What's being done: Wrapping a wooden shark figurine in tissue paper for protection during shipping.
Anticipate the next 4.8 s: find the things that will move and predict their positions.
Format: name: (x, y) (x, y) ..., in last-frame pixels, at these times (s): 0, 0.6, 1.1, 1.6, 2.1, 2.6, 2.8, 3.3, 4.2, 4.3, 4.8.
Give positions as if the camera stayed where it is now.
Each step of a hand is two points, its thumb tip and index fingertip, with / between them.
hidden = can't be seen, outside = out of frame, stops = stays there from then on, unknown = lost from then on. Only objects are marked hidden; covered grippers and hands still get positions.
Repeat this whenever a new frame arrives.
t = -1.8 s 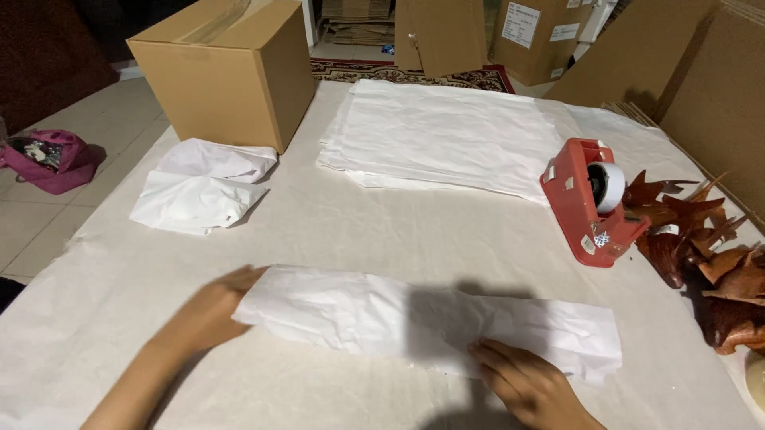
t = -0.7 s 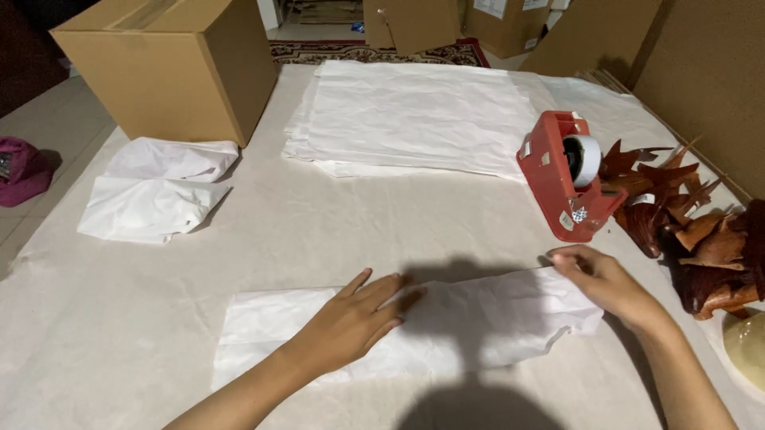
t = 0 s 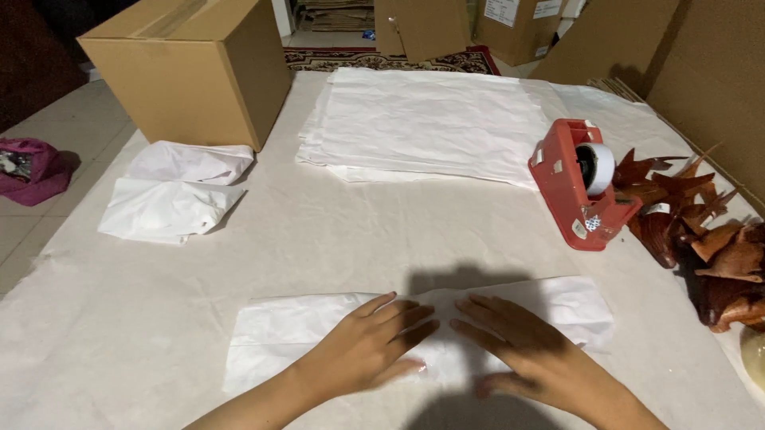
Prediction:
white tissue paper package (wrapped figurine): (424, 332) (423, 319) (421, 337) (418, 346) (423, 339) (432, 338) (425, 335) (407, 322) (415, 327) stops
left hand: (420, 359)/(435, 326) (408, 334)/(424, 319) (369, 306)/(371, 290) (351, 323)/(347, 303) (344, 317)/(334, 308) (350, 314)/(334, 310) (342, 311)/(326, 308) (340, 299)/(327, 296) (398, 302)/(412, 296) (409, 314)/(410, 299) (409, 364)/(418, 300)
right hand: (479, 391)/(459, 325) (457, 366)/(450, 307) (474, 331)/(470, 319) (463, 319)/(455, 311) (500, 311)/(498, 309) (524, 312)/(502, 288) (530, 310)/(551, 307) (496, 261)/(493, 237) (451, 322)/(448, 304) (446, 340)/(443, 309) (479, 352)/(466, 337)

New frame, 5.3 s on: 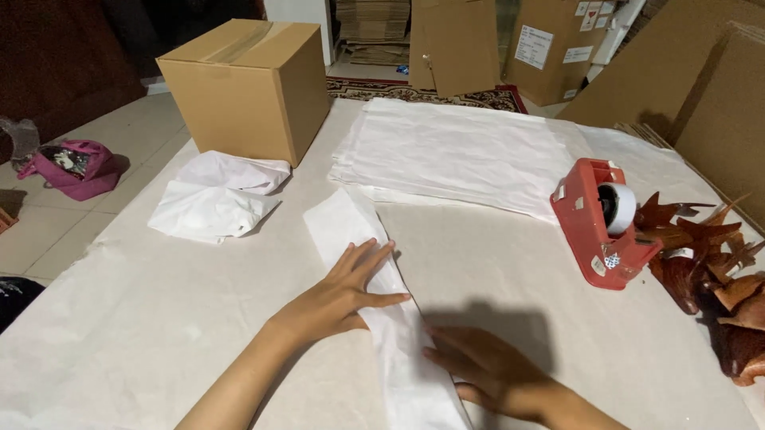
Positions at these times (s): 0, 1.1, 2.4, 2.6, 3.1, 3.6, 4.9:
white tissue paper package (wrapped figurine): (392, 320) (403, 322) (399, 318) (400, 316) (397, 302) (408, 303) (438, 280)
left hand: (366, 326)/(410, 299) (408, 361)/(418, 342) (421, 382)/(430, 323) (420, 370)/(431, 311) (407, 356)/(426, 328) (400, 351)/(404, 339) (415, 325)/(392, 345)
right hand: (459, 393)/(428, 353) outside/(412, 406) outside/(411, 411) outside/(414, 412) (435, 397)/(434, 404) (443, 350)/(444, 336) (470, 325)/(448, 319)

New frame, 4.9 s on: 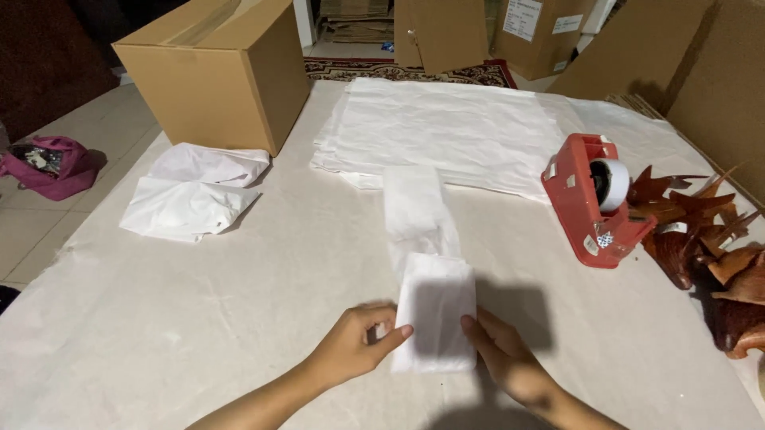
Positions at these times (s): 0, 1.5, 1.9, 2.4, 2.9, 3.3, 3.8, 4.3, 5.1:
white tissue paper package (wrapped figurine): (430, 275) (407, 279) (406, 278) (403, 275) (404, 274) (403, 281) (425, 290) (458, 248) (440, 266)
left hand: (407, 324)/(385, 347) (405, 293)/(418, 284) (401, 294)/(408, 295) (407, 294)/(419, 282) (398, 319)/(426, 290) (397, 337)/(407, 300) (407, 325)/(425, 322) (428, 300)/(398, 247) (432, 306)/(442, 302)
right hand: (465, 319)/(442, 313) (457, 312)/(450, 284) (452, 329)/(429, 295) (445, 346)/(430, 291) (440, 351)/(428, 296) (460, 331)/(433, 293) (453, 313)/(456, 312) (479, 292)/(473, 288) (464, 307)/(462, 305)

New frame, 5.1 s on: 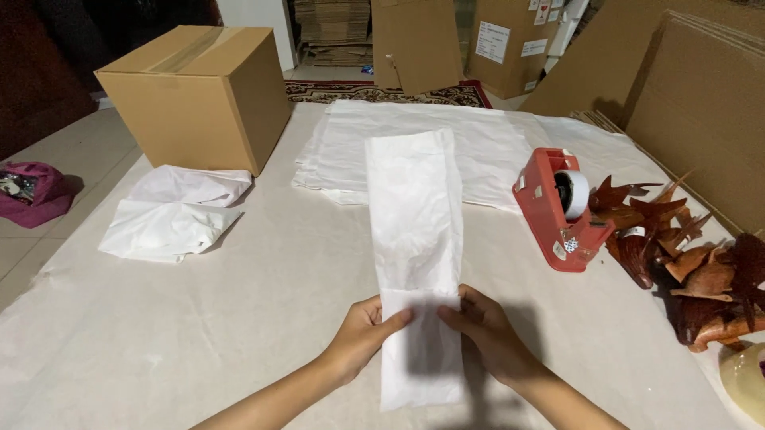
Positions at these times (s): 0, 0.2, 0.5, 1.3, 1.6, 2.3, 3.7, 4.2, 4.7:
white tissue paper package (wrapped figurine): (417, 272) (416, 282) (448, 302) (460, 311) (459, 316) (427, 345) (423, 309) (415, 306) (415, 302)
left hand: (410, 310)/(420, 307) (412, 309)/(422, 316) (432, 342)/(435, 343) (442, 355)/(412, 366) (444, 358)/(427, 368) (420, 333)/(423, 343) (399, 295)/(412, 289) (403, 298)/(406, 294) (403, 292)/(405, 290)
right hand: (441, 310)/(439, 308) (442, 308)/(438, 308) (481, 285)/(450, 283) (485, 273)/(475, 256) (471, 288)/(477, 279) (483, 335)/(445, 321) (444, 310)/(441, 286) (482, 265)/(458, 267) (591, 200)/(581, 218)

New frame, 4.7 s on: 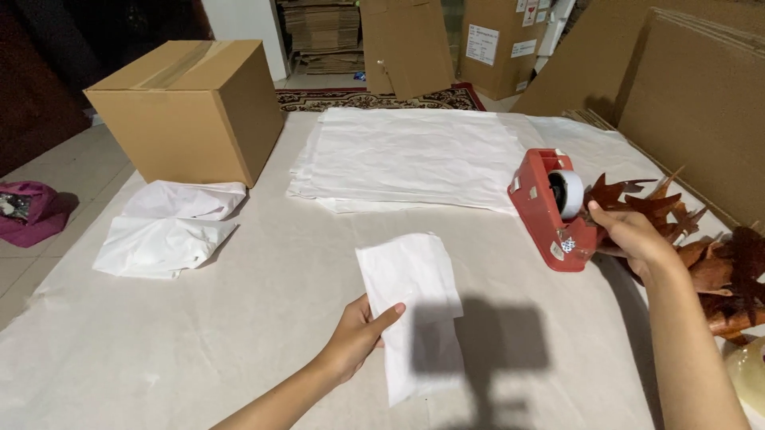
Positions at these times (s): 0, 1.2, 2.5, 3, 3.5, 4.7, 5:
white tissue paper package (wrapped figurine): (415, 313) (418, 316) (412, 319) (413, 319) (414, 319) (408, 304) (401, 291)
piece of clear tape: hidden hidden hidden (586, 231) (588, 232) (509, 252) (449, 281)
left hand: (402, 303)/(404, 301) (405, 306)/(394, 315) (399, 308)/(403, 305) (399, 308)/(404, 304) (401, 307)/(404, 307) (394, 295)/(398, 291) (390, 290)/(389, 281)
right hand: (589, 201)/(580, 219) (602, 228)/(596, 230) (595, 224)/(578, 239) (591, 226)/(585, 239) (591, 227)/(588, 238) (505, 274)/(507, 258) (470, 304)/(465, 273)

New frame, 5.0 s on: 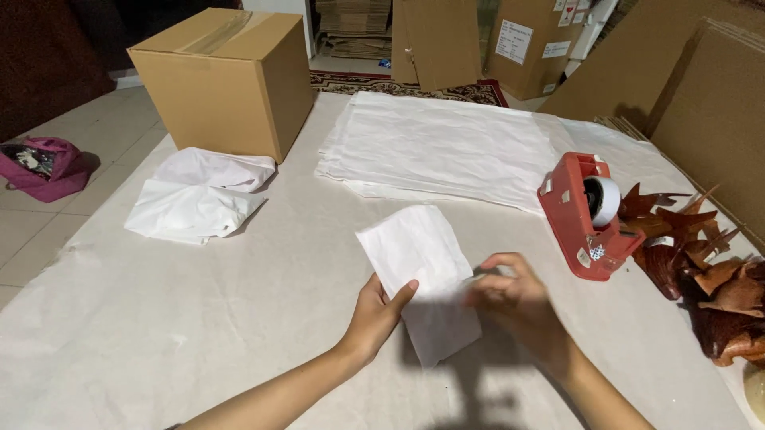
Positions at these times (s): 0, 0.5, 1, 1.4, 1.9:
piece of clear tape: (473, 277) (454, 285) (449, 284) (446, 282) (433, 274)
right hand: (494, 302)/(489, 271) (443, 294)/(469, 280) (438, 292)/(465, 279) (437, 292)/(465, 282) (434, 322)/(418, 283)

